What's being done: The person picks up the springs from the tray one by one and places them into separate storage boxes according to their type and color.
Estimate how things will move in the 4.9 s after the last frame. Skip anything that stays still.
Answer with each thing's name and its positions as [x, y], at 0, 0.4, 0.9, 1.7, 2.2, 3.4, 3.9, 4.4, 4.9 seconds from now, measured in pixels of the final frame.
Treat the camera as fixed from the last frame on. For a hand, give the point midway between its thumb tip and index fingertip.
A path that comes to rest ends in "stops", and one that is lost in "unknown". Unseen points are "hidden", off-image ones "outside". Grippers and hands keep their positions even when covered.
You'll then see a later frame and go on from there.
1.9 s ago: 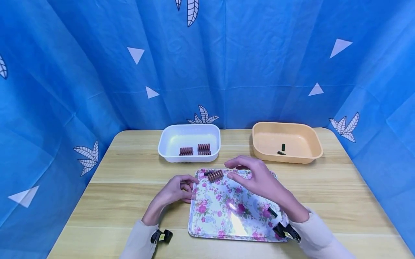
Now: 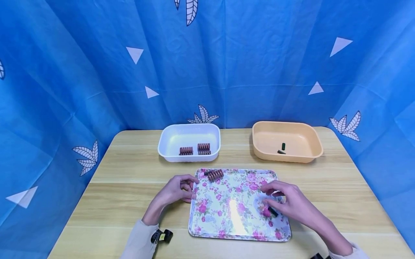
small dark green spring: [273, 212] [273, 212] [274, 213] [272, 209] [273, 211] [271, 200] [271, 195] [272, 190] [273, 184]
right hand: [259, 197] [262, 200] [266, 204] [269, 211] [267, 213] [267, 203] [267, 197] [268, 193] [269, 185]

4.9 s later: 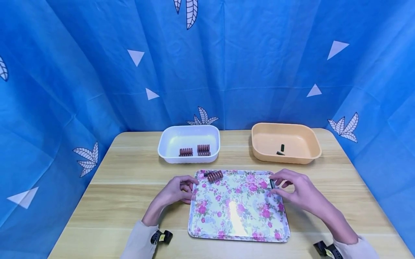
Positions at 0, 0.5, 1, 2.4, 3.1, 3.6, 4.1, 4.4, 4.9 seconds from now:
small dark green spring: [272, 183] [274, 178] [274, 172] [280, 153] [281, 145] [281, 140] [280, 137] [278, 137] [274, 137]
right hand: [268, 186] [270, 181] [271, 174] [277, 155] [279, 147] [278, 142] [277, 140] [275, 139] [271, 139]

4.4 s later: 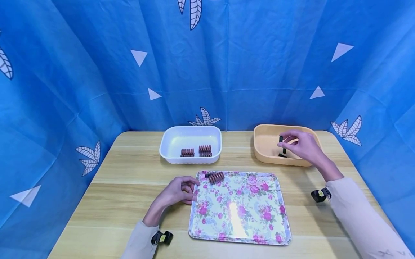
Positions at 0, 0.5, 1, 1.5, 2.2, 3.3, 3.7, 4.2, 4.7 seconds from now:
small dark green spring: [281, 139] [277, 139] [276, 140] [274, 145] [270, 151] stops
right hand: [278, 141] [274, 141] [273, 142] [271, 147] [272, 149] [276, 146] [279, 148] [280, 150] [279, 153]

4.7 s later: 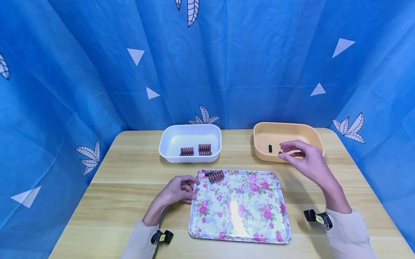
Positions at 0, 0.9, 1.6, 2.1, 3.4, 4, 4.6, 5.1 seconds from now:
right hand: [279, 151] [269, 156] [256, 162] [246, 165] [223, 171] [218, 174] [213, 177] [215, 179]

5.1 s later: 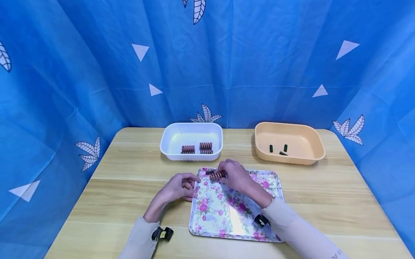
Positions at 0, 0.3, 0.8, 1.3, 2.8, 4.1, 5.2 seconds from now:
large reddish-brown spring: [218, 175] [218, 176] [219, 176] [221, 171] [223, 150] [215, 137] [205, 135]
right hand: [216, 177] [216, 178] [217, 178] [220, 173] [222, 152] [212, 138] [203, 135]

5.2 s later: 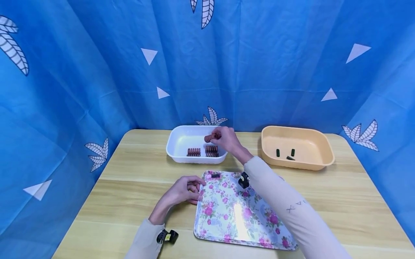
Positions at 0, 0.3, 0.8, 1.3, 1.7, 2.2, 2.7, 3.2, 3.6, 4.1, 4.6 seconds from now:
right hand: [209, 138] [207, 139] [204, 140] [204, 140] [206, 142] [204, 138] [205, 139] [207, 142] [209, 146] [211, 157] [213, 164]

